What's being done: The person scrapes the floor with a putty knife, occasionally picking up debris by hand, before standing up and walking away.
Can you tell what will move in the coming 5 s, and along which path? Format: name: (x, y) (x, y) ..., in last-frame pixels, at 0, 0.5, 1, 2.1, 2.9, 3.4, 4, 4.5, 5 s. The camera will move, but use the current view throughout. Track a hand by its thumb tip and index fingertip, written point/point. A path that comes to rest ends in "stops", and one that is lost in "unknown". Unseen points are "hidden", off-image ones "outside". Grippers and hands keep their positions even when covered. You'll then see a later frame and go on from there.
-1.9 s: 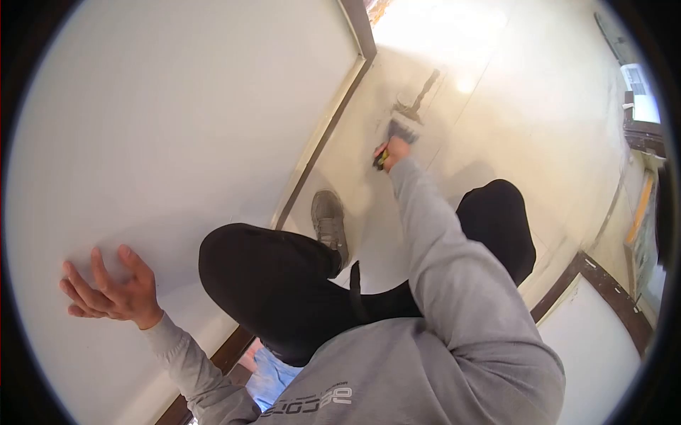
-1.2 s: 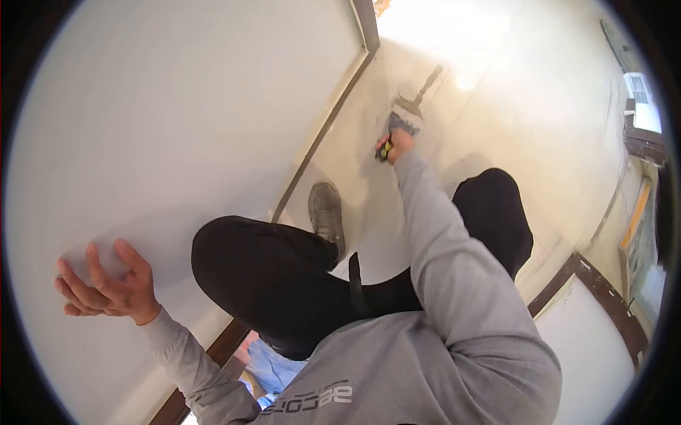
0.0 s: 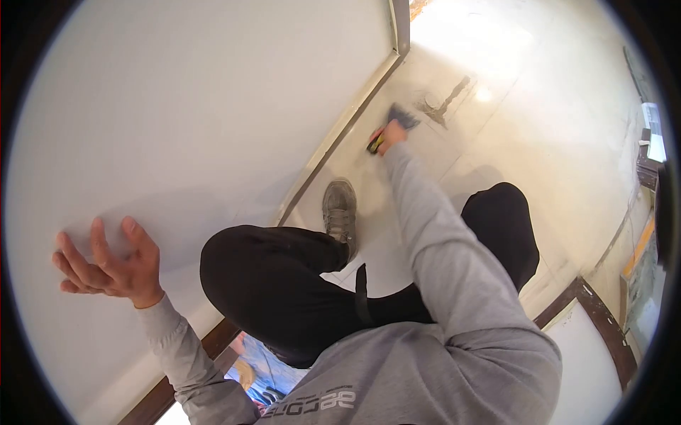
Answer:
putty knife with black and yellow handle: (392, 127) (405, 168) (437, 161) (424, 152) (428, 152) (435, 141) (433, 142) (440, 130) (443, 113)
left hand: (123, 215)/(96, 215) (117, 256)/(91, 258) (436, 136)/(423, 123) (424, 139)/(418, 144) (430, 133)/(426, 136) (436, 124)/(431, 128) (430, 124)/(427, 125) (440, 111)/(436, 116) (445, 99)/(444, 105)
right hand: (387, 124)/(379, 131) (407, 160)/(409, 161) (435, 147)/(433, 149) (427, 140)/(426, 147) (437, 134)/(436, 142) (439, 127)/(436, 135) (445, 124)/(441, 132) (446, 114)/(440, 121) (443, 105)/(437, 112)

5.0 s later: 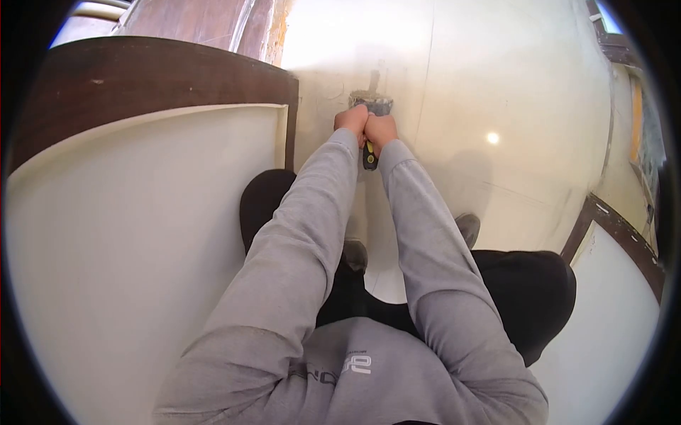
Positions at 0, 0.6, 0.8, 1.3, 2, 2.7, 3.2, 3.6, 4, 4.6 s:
putty knife with black and yellow handle: (369, 127) (381, 119) (384, 131) (389, 108) (389, 112) (387, 102) (385, 114) (385, 106) (385, 95) (384, 108)
left hand: (362, 112)/(366, 117) (374, 103)/(375, 111) (375, 108)/(378, 117) (383, 94)/(383, 102) (378, 96)/(381, 104) (378, 87)/(381, 93) (376, 92)/(378, 99) (376, 87)/(377, 93) (377, 78)/(378, 85) (375, 89)/(378, 95)
right hand: (365, 119)/(363, 129) (374, 105)/(370, 117) (378, 110)/(373, 119) (383, 94)/(380, 106) (379, 100)/(381, 109) (377, 97)/(375, 105) (376, 94)/(376, 104) (375, 94)/(376, 101) (376, 85)/(375, 93) (378, 97)/(375, 103)

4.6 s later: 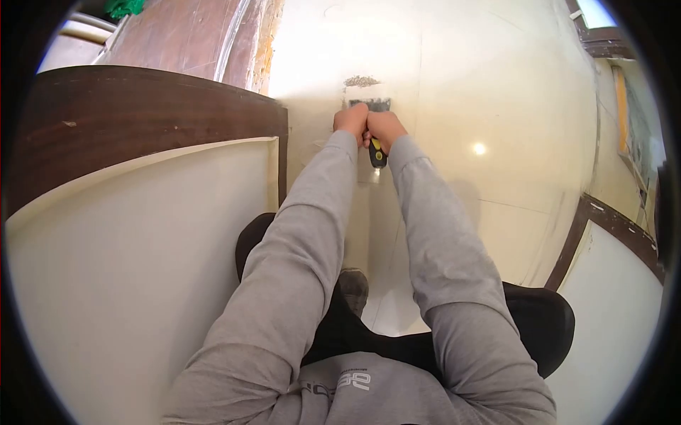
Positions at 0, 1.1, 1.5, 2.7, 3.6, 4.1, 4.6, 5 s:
putty knife with black and yellow handle: (372, 129) (366, 128) (369, 119) (315, 192) (320, 173) (342, 154) (353, 147) (327, 150)
left hand: (363, 109)/(366, 116) (355, 110)/(358, 116) (358, 101)/(362, 110) (471, 214)/(465, 206) (469, 210)/(464, 206) unknown
right hand: (366, 118)/(363, 124) (360, 117)/(355, 124) (359, 103)/(360, 115) (316, 190)/(316, 192) (313, 167)/(314, 174) (332, 150)/(337, 154) (344, 144)/(348, 149) (322, 146)/(320, 151)

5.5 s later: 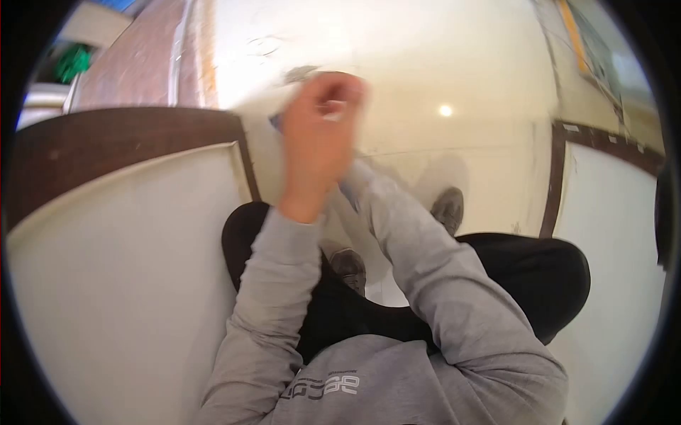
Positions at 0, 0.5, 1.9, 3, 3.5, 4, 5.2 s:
putty knife with black and yellow handle: (278, 122) (420, 137) (410, 182) (484, 109) (517, 206) (592, 341) hidden
left hand: (358, 86)/(355, 86) (378, 56)/(367, 75) (371, 71)/(361, 80) (419, 76)/(403, 72) (361, 236)/(345, 231) unknown
right hand: (303, 126)/(307, 126) (419, 130)/(418, 140) (408, 170)/(409, 186) (489, 121)/(492, 113) (517, 213)/(517, 210) (590, 340)/(588, 343) unknown

